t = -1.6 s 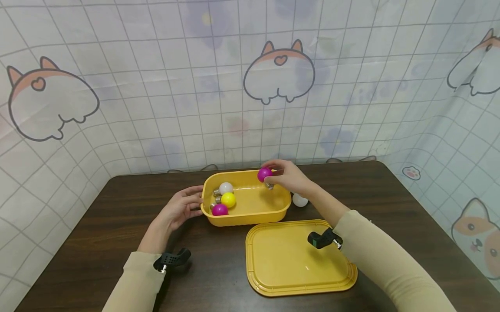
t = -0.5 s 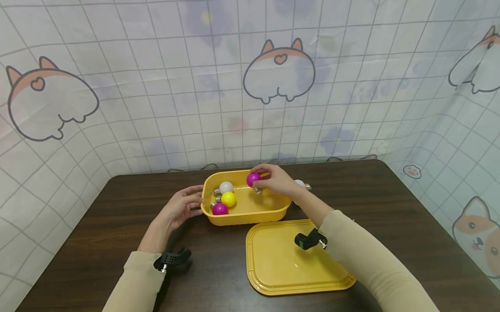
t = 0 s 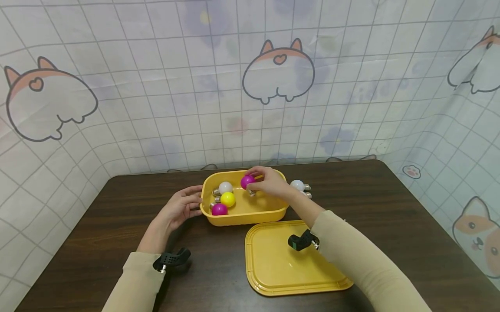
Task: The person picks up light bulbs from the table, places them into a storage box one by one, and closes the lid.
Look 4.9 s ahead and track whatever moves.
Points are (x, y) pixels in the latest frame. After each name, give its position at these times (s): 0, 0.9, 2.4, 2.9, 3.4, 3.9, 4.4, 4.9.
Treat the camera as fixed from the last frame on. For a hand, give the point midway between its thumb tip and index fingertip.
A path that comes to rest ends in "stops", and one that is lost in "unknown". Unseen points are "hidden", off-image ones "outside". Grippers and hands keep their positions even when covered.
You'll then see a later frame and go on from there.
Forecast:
magenta light bulb: (248, 182) (242, 187) (240, 191) stops
right hand: (245, 180) (240, 185) (246, 179) (253, 174) (263, 174) (272, 170) (284, 169) (295, 170)

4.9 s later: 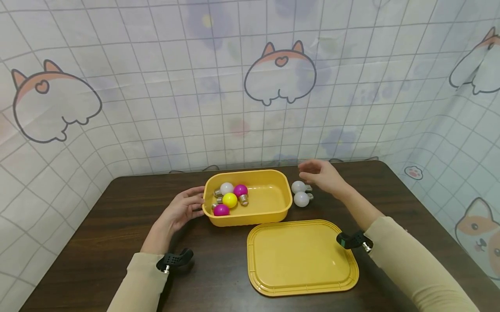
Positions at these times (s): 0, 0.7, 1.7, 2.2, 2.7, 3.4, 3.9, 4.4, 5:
white light bulb: (298, 187) (298, 187) (297, 186) (297, 187) (298, 185) (300, 180) (300, 179) (298, 177) (293, 175)
right hand: (296, 171) (302, 177) (295, 183) (293, 183) (294, 182) (296, 177) (296, 176) (294, 174) (289, 173)

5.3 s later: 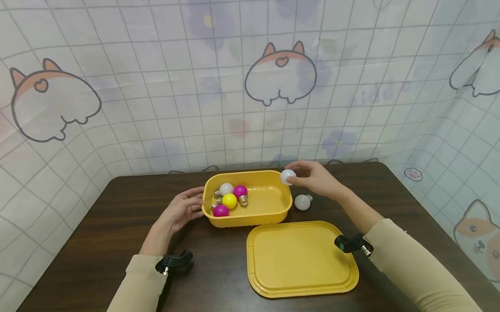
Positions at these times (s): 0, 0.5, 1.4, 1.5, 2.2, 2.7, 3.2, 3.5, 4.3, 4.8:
white light bulb: (288, 177) (277, 180) (260, 188) (257, 190) (244, 197) (241, 200) (242, 211) stops
right hand: (284, 175) (274, 178) (256, 186) (254, 188) (241, 195) (239, 198) (241, 194) (252, 184) (289, 176) (301, 183)

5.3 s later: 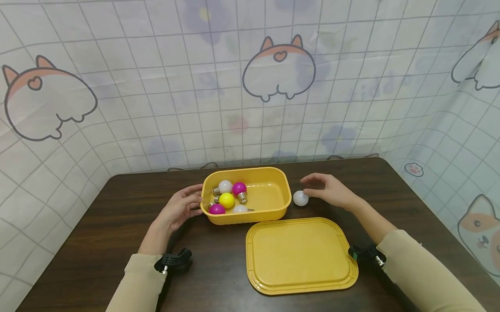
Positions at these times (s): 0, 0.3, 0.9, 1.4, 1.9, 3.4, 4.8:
white light bulb: (301, 198) (300, 198) (302, 199) (301, 200) (301, 197) (278, 171) (258, 184)
right hand: (300, 186) (298, 191) (296, 195) (296, 196) (295, 192) (273, 168) (254, 181)

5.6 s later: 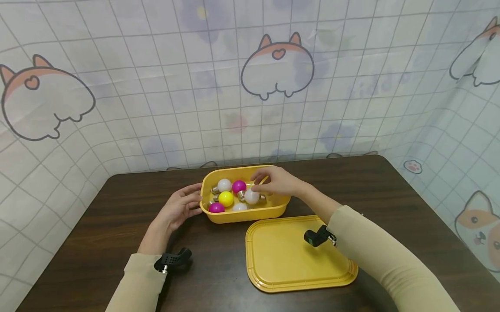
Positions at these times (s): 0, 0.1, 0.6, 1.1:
right hand: (252, 184) (251, 184) (255, 180) (268, 175)

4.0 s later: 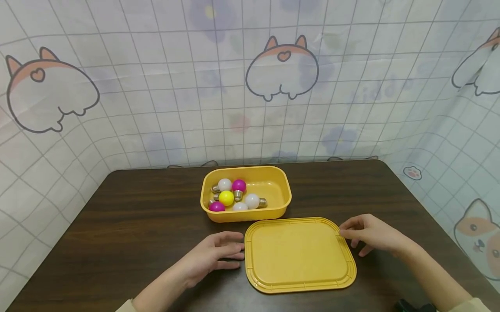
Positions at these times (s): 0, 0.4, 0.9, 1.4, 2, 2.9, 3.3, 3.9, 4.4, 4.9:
yellow plastic box lid: (298, 254) (299, 254) (300, 253) (300, 252) (299, 251) (293, 227) (286, 216) (279, 202) (278, 192) (275, 186)
left hand: (242, 237) (244, 238) (248, 240) (247, 237) (245, 239) (241, 221) (235, 215) (228, 205) (226, 201) (221, 198)
right hand: (335, 228) (335, 230) (335, 229) (337, 230) (337, 229) (338, 212) (332, 204) (327, 192) (328, 185) (326, 181)

